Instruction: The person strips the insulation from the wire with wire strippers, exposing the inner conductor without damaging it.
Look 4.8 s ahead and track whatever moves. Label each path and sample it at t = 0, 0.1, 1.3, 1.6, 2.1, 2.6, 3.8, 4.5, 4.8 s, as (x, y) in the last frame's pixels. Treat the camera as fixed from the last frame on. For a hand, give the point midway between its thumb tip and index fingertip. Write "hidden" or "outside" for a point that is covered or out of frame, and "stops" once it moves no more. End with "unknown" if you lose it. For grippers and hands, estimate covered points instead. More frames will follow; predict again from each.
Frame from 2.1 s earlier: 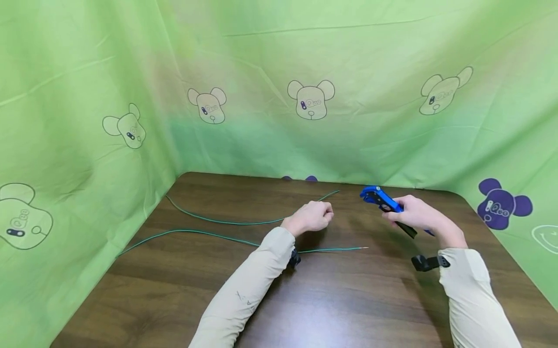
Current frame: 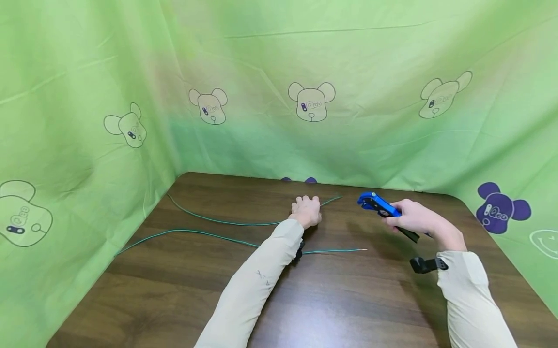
blue and black wire strippers: (388, 209) (388, 209) (391, 208) (390, 208) (390, 205) (389, 204) (391, 199) stops
green insulated wire: (251, 224) (253, 224) (257, 227) (260, 226) (263, 216) (261, 219) stops
left hand: (332, 208) (333, 208) (338, 210) (342, 210) (336, 210) (339, 205) stops
right hand: (401, 223) (401, 223) (402, 222) (402, 222) (403, 220) (401, 219) (402, 215) stops

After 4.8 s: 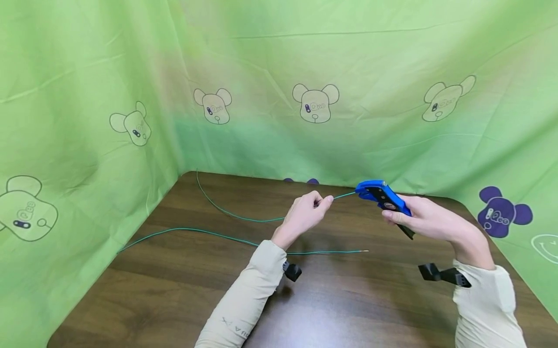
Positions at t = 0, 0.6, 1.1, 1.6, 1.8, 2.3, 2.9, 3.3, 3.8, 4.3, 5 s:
blue and black wire strippers: (390, 199) (390, 198) (388, 197) (391, 193) (390, 192) (390, 194) (392, 193) (388, 193) (385, 193) (378, 194) (376, 195)
left hand: (342, 204) (340, 202) (339, 200) (334, 198) (331, 196) (330, 198) (343, 187) (341, 185) stops
right hand: (402, 216) (399, 217) (396, 214) (394, 209) (394, 209) (393, 211) (393, 210) (390, 209) (386, 209) (378, 210) (376, 211)

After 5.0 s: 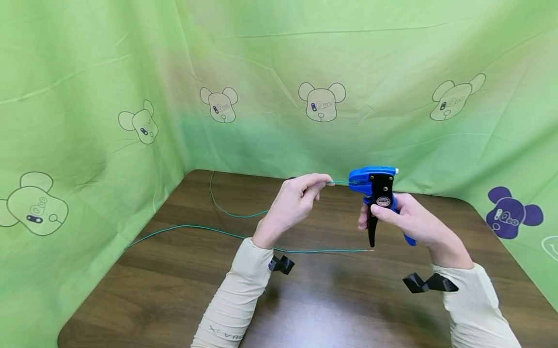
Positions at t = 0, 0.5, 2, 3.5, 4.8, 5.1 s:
right hand: (383, 210) (382, 211) (379, 216) (369, 215) (375, 213) (374, 212)

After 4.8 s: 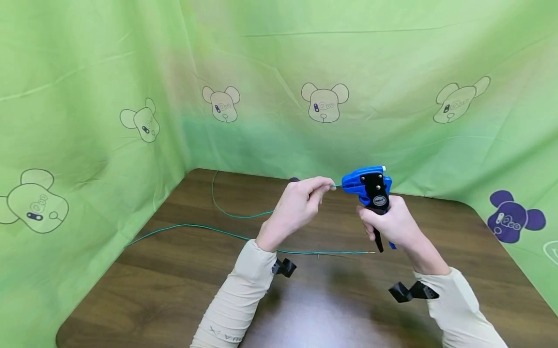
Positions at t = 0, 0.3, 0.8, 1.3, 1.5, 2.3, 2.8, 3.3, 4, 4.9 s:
blue and black wire strippers: (376, 194) (377, 195) (378, 195) (390, 190) (401, 188) (398, 189) (395, 188) (389, 190) (385, 195) (384, 203)
green insulated wire: (268, 212) (268, 212) (267, 212) (260, 212) (253, 209) (257, 211) (259, 213) (261, 218) (262, 222) (264, 230)
left hand: (347, 187) (347, 187) (346, 188) (338, 183) (330, 179) (336, 181) (337, 183) (341, 187) (344, 196) (351, 217)
right hand: (377, 216) (376, 215) (376, 216) (386, 211) (395, 208) (392, 208) (390, 202) (390, 200) (395, 206) (394, 210)

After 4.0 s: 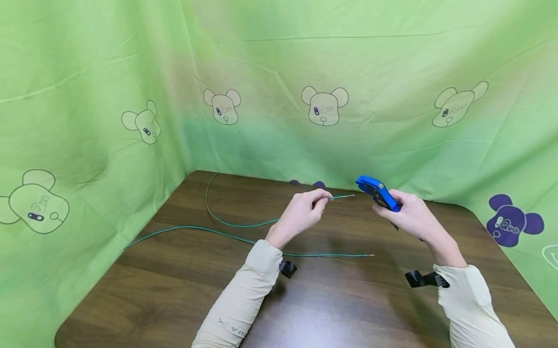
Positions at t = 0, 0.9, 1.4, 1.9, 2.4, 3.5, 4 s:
blue and black wire strippers: (385, 198) (383, 206) (381, 215) (380, 225) (382, 230) hidden (399, 239)
green insulated wire: (262, 224) (264, 232) (266, 237) stops
left hand: (344, 199) (351, 220) (354, 231) (353, 241) (351, 246) (354, 246) (349, 236)
right hand: (394, 209) (393, 213) (395, 221) (395, 231) (398, 234) unknown

